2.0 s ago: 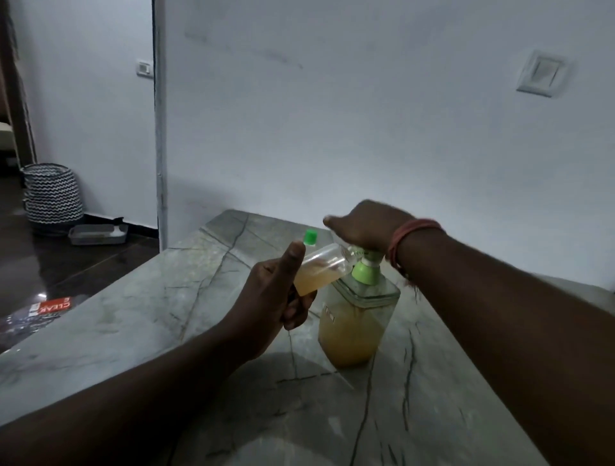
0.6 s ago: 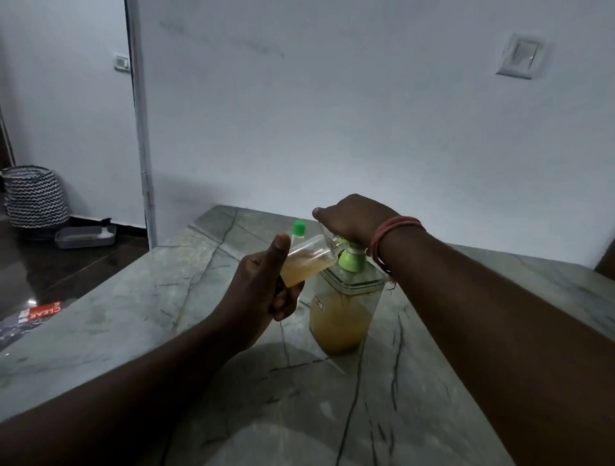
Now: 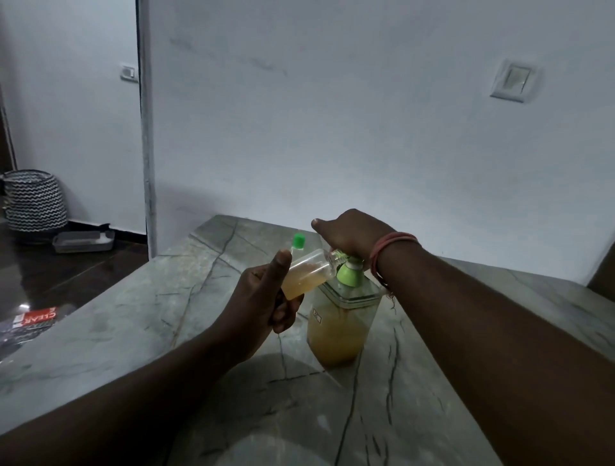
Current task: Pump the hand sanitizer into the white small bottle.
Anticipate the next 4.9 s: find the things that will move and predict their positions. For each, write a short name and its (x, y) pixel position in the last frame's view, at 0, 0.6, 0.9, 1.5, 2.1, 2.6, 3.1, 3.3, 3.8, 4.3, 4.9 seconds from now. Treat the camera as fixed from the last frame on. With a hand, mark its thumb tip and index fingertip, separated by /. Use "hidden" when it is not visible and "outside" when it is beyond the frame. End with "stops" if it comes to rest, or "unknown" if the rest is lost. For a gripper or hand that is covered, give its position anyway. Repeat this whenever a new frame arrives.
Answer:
left hand: (285, 253)/(313, 279) (283, 252)/(312, 279) (286, 252)/(313, 281) (285, 251)/(314, 276) (284, 254)/(315, 276) (295, 259)/(317, 276) stops
right hand: (315, 218)/(332, 234) (307, 223)/(328, 237) (310, 217)/(330, 247) (313, 221)/(330, 238) (314, 222)/(330, 235) (318, 232)/(327, 247) (318, 233)/(328, 246) (324, 227)/(331, 243) (326, 227)/(334, 239) (320, 225)/(329, 237) (315, 222)/(326, 240)

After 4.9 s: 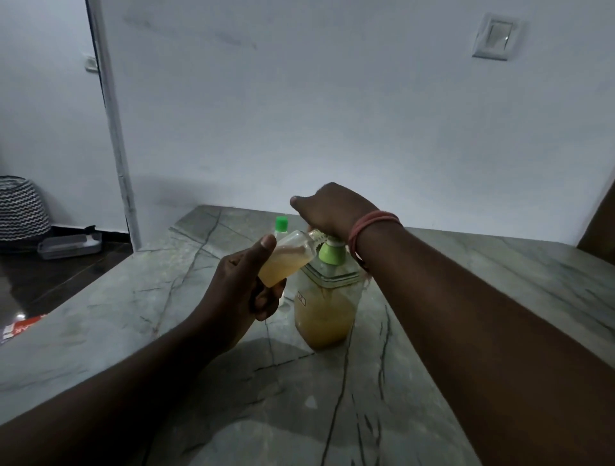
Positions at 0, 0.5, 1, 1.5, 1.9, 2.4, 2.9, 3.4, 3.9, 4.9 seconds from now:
right hand: (294, 200)/(307, 219) (287, 192)/(305, 216) (294, 184)/(307, 216) (295, 194)/(309, 210) (286, 202)/(308, 212) (288, 206)/(309, 222) (299, 211)/(314, 221) (294, 210)/(309, 221) (298, 206)/(317, 218) (289, 199)/(312, 220)

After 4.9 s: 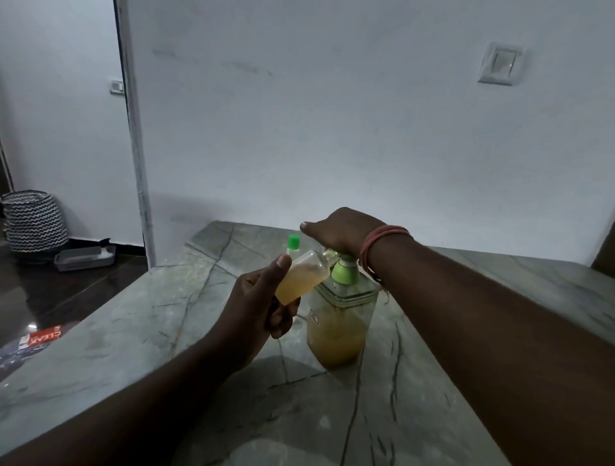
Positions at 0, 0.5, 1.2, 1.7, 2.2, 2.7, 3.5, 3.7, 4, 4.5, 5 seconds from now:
right hand: (302, 221)/(324, 240) (300, 211)/(321, 231) (301, 211)/(325, 229) (303, 214)/(324, 232) (309, 243)/(320, 249) (310, 220)/(327, 238) (329, 228)/(341, 229) (328, 231)/(339, 236) stops

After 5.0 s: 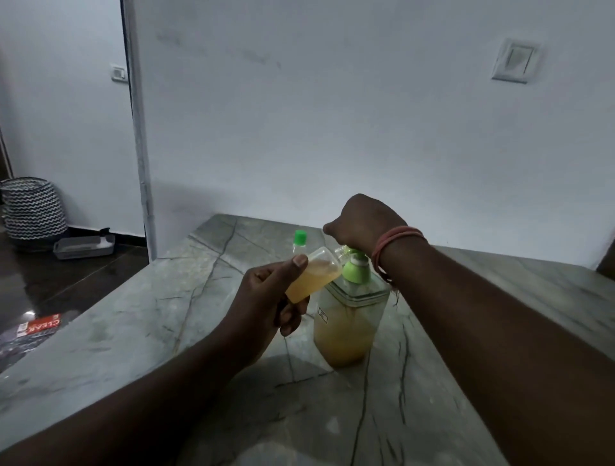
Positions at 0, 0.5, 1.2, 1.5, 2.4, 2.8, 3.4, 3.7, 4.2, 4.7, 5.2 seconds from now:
right hand: (333, 227)/(344, 233) (328, 225)/(344, 233) (327, 221)/(344, 229) (325, 225)/(341, 233) (338, 224)/(348, 230) (332, 217)/(348, 228) (328, 223)/(342, 231) (331, 218)/(346, 226) (330, 219)/(344, 227) (329, 215)/(345, 221) (332, 222)/(342, 227)

